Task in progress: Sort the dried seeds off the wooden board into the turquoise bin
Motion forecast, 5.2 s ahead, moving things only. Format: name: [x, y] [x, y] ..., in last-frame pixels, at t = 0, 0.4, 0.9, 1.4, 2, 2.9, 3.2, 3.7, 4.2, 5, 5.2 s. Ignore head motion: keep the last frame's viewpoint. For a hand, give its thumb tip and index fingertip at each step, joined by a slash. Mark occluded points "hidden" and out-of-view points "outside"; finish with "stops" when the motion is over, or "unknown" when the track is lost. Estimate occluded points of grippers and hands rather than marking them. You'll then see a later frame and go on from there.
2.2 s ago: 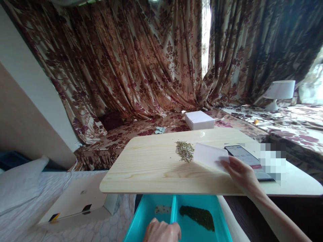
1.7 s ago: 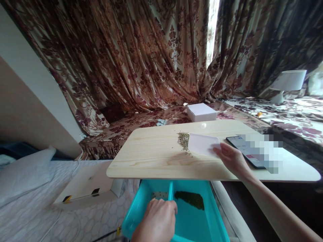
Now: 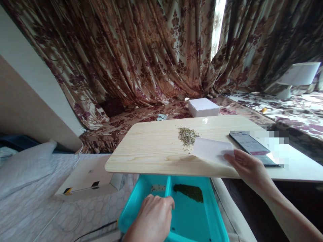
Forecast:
translucent white plastic scraper: [213, 151] [208, 149] [208, 146] [207, 146] [209, 149] [203, 149] [203, 159] [206, 145] [203, 146] [198, 161] [204, 146]
right hand: [223, 156]/[223, 153] [218, 153]/[218, 151] [216, 150]/[215, 148] [215, 150]/[215, 147] [219, 153]/[218, 151] [213, 152]/[212, 151] [215, 162]/[213, 162] [215, 148]/[215, 147] [212, 149]/[210, 148] [209, 159]/[209, 162] [212, 150]/[212, 149]

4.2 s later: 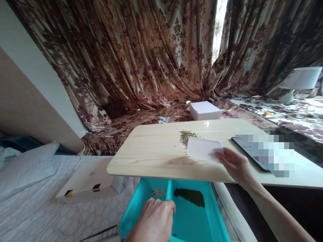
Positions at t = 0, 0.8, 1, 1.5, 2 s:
translucent white plastic scraper: [204, 149] [199, 165] [205, 150] [199, 147] [198, 167]
right hand: [214, 153]/[212, 151] [211, 163]/[210, 165] [214, 154]/[214, 153] [208, 150]/[207, 150] [210, 167]/[207, 167]

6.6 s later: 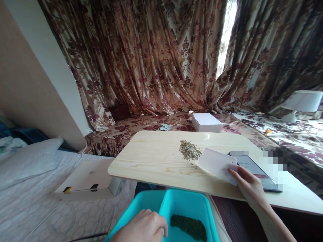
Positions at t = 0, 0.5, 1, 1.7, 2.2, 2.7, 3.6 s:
translucent white plastic scraper: [217, 165] [217, 167] [213, 167] [213, 164] [211, 163] [210, 163] [208, 163]
left hand: [157, 228]/[165, 238] [165, 218]/[170, 229] [166, 215]/[172, 226] stops
right hand: [230, 170]/[229, 168] [228, 171]/[229, 169] [224, 171]/[223, 169] [222, 169]/[223, 166] [220, 167]/[220, 165] [220, 167]/[220, 166] [217, 167]/[218, 165]

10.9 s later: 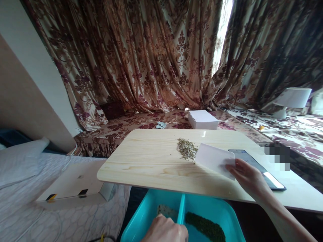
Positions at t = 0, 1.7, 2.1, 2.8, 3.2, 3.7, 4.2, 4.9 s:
translucent white plastic scraper: [215, 160] [214, 162] [214, 162] [218, 166] [217, 170] [213, 163] [209, 166] [233, 167]
turquoise two-compartment bin: [181, 219] hidden [175, 220] [172, 217] [171, 218] [171, 217] [171, 219] [192, 225]
right hand: [224, 165]/[226, 163] [223, 166]/[226, 164] [221, 166]/[225, 163] [228, 171]/[231, 169] [229, 175]/[229, 172] [222, 168]/[225, 167] [219, 169]/[219, 168] [246, 174]/[246, 170]

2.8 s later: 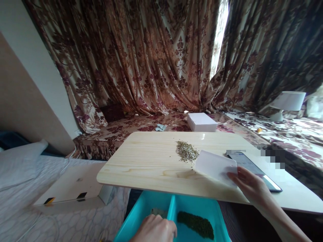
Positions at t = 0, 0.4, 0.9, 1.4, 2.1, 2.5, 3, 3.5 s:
translucent white plastic scraper: [216, 168] [215, 172] [211, 165] [207, 168] [230, 169] [217, 161] [212, 171] [214, 167]
turquoise two-compartment bin: [171, 219] [170, 220] [170, 220] [170, 221] [191, 227] [210, 226] [209, 226] [207, 226]
left hand: [167, 232]/[174, 237] [167, 230]/[174, 235] [167, 230]/[173, 236] [168, 232]/[172, 237] outside outside outside outside
right hand: [226, 173]/[228, 171] [226, 177]/[227, 174] [220, 170]/[223, 169] [217, 171]/[217, 170] [242, 175]/[242, 172] [227, 165]/[228, 164] [221, 174]/[224, 177] [227, 173]/[227, 171]

